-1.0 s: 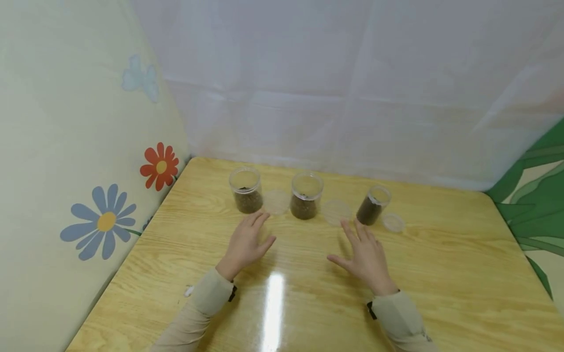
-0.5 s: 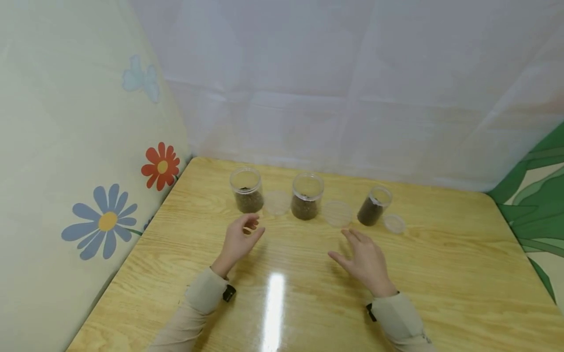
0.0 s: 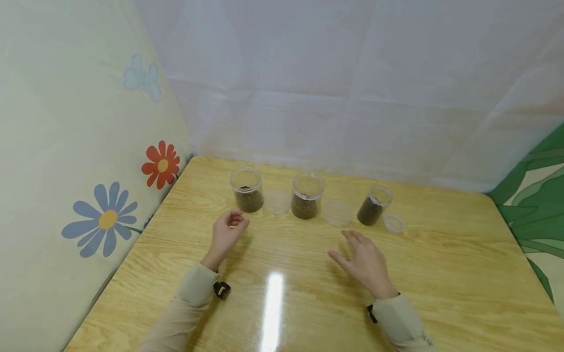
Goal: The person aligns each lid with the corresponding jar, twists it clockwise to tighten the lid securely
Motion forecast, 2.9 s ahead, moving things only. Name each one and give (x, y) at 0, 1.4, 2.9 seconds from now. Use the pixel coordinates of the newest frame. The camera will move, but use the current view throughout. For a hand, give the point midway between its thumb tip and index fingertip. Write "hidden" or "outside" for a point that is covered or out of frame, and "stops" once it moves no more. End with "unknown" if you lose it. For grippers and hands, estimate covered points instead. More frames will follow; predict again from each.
left hand: (246, 219) (236, 197) (248, 190)
right hand: (340, 245) (342, 249) (326, 247)

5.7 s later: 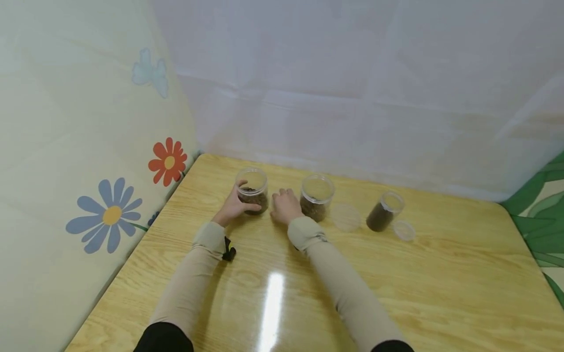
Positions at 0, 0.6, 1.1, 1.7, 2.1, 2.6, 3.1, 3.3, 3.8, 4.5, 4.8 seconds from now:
wide clear jar of dark beans: (253, 192) (253, 192) (252, 192) (251, 191) (251, 190) (252, 191) (251, 194) (252, 195) (254, 200) (256, 206) (260, 209)
wide clear plastic lid: hidden hidden hidden (278, 205) (279, 207) (281, 211) (282, 215) (283, 216) (287, 221) (293, 226) (297, 229)
left hand: (255, 193) (254, 194) (254, 194) (253, 193) (254, 193) (253, 193) (253, 195) (253, 196) (255, 202) (260, 208) (263, 212)
right hand: (275, 205) (275, 203) (274, 204) (272, 204) (271, 206) (271, 212) (271, 214) (272, 216) (277, 220) (283, 224) (288, 227)

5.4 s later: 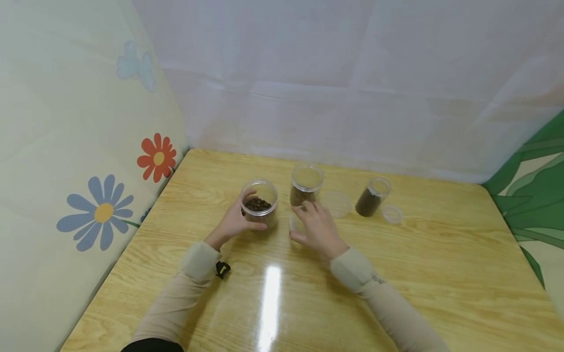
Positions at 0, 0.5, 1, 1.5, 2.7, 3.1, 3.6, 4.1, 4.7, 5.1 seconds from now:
wide clear jar of dark beans: (260, 205) (269, 210) (279, 214) (288, 218) (300, 229) (303, 230) (304, 230) (306, 231) (310, 230) (311, 230)
wide clear plastic lid: (302, 224) (312, 227) (322, 228) (332, 231) (345, 238) (349, 239) (353, 238) (358, 236) stops
left hand: (262, 209) (272, 214) (282, 218) (290, 222) (303, 233) (305, 233) (302, 234) (303, 235) stops
right hand: (294, 220) (303, 223) (313, 225) (324, 228) (339, 234) (342, 235) (349, 234) (354, 232) stops

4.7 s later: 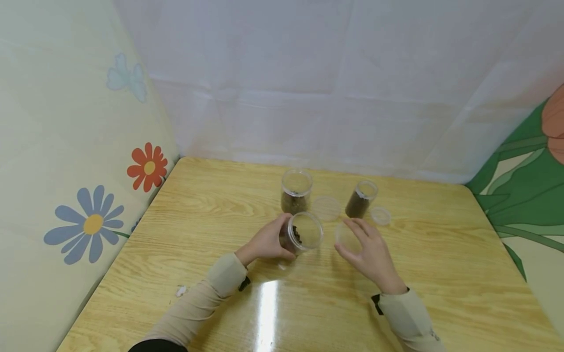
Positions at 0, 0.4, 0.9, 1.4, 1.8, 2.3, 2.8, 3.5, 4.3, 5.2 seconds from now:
wide clear plastic lid: (349, 239) (349, 238) (350, 236) (351, 234) (345, 233) (339, 232) (329, 232) (326, 233) stops
right hand: (344, 235) (343, 234) (346, 232) (346, 231) (340, 230) (333, 230) (322, 230) (317, 230) stops

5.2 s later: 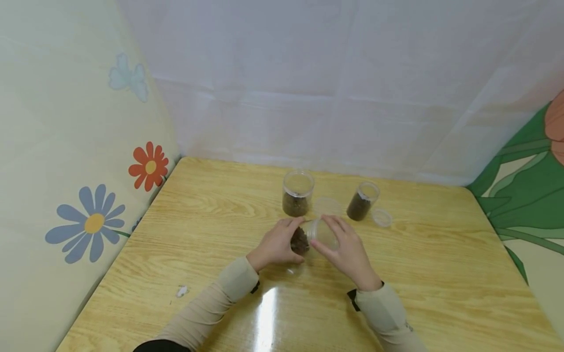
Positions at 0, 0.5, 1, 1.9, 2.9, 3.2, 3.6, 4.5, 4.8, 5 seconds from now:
right hand: (320, 231) (322, 228) (330, 238) (327, 238) (326, 237) (328, 236) (327, 240) (323, 238) stops

